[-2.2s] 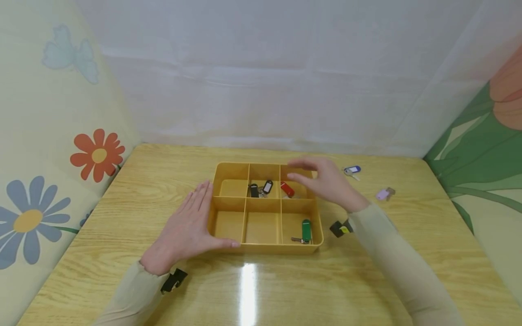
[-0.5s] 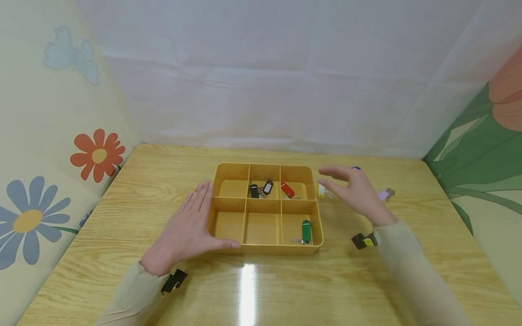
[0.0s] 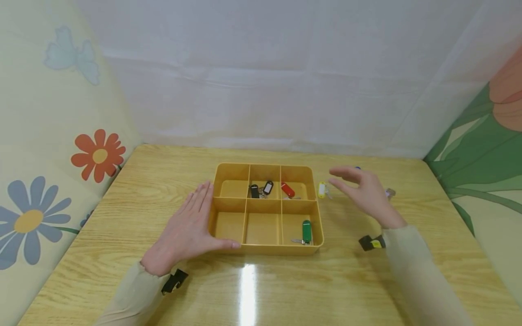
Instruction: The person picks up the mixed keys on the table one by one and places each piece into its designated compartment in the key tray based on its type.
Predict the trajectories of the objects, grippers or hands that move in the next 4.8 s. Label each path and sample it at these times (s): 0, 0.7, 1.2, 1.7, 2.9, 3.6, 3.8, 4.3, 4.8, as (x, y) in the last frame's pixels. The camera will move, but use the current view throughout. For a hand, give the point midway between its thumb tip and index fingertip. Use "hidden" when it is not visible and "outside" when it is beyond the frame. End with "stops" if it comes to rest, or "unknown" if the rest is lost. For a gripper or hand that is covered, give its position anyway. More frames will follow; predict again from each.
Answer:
right hand: (321, 176) (336, 174) (347, 175) (362, 173) (388, 174) (387, 172) (385, 173) (379, 179) (377, 182)

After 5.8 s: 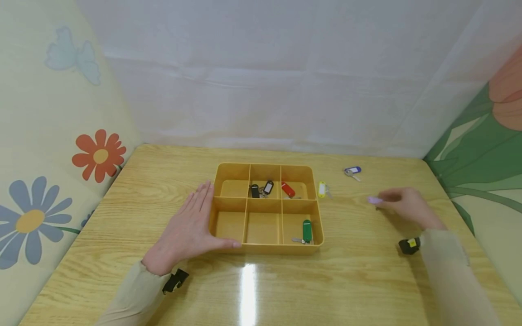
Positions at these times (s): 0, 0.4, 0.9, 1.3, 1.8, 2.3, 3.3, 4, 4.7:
key with lilac tag: (376, 202) (375, 204) (376, 204) (377, 204) (380, 203) (381, 201) (382, 195) (384, 187) (385, 182)
right hand: (367, 198) (365, 201) (364, 200) (365, 199) (368, 197) (370, 195) (375, 188) (378, 182) (379, 177)

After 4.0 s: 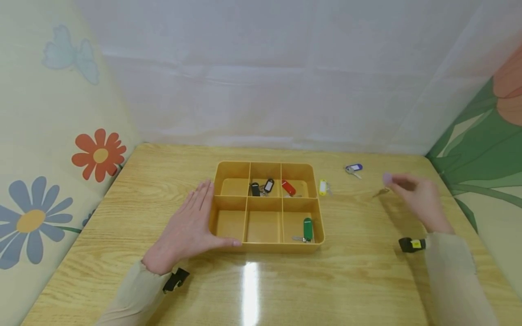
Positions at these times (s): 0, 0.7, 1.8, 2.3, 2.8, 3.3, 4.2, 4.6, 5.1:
key with lilac tag: (386, 185) (386, 180) (381, 179) (379, 178) (376, 176) (370, 175) (363, 177) stops
right hand: (380, 180) (381, 175) (376, 174) (374, 174) (370, 172) (364, 171) (357, 173) stops

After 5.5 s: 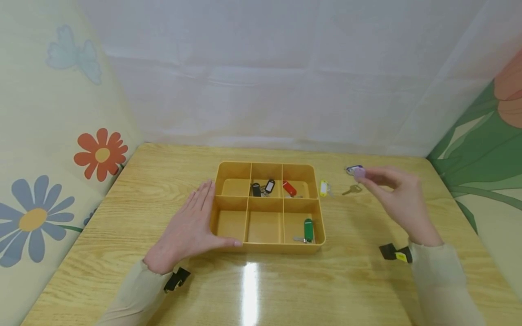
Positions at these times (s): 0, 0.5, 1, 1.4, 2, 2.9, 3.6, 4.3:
key with lilac tag: (357, 180) (353, 183) (351, 183) (350, 183) (347, 183) (343, 185) (341, 186) (337, 186)
right hand: (352, 177) (348, 180) (347, 181) (345, 181) (342, 182) (338, 184) (336, 184) (332, 184)

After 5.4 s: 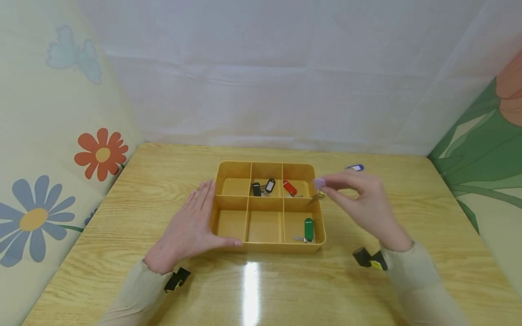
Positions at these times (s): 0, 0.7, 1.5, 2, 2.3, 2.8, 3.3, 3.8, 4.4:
key with lilac tag: (319, 189) (309, 192) (301, 193) (294, 195) (289, 198) (280, 205) (274, 211) (269, 214) (263, 220)
right hand: (312, 188) (303, 191) (295, 192) (288, 194) (282, 198) (273, 206) (266, 211) (261, 213) (265, 205)

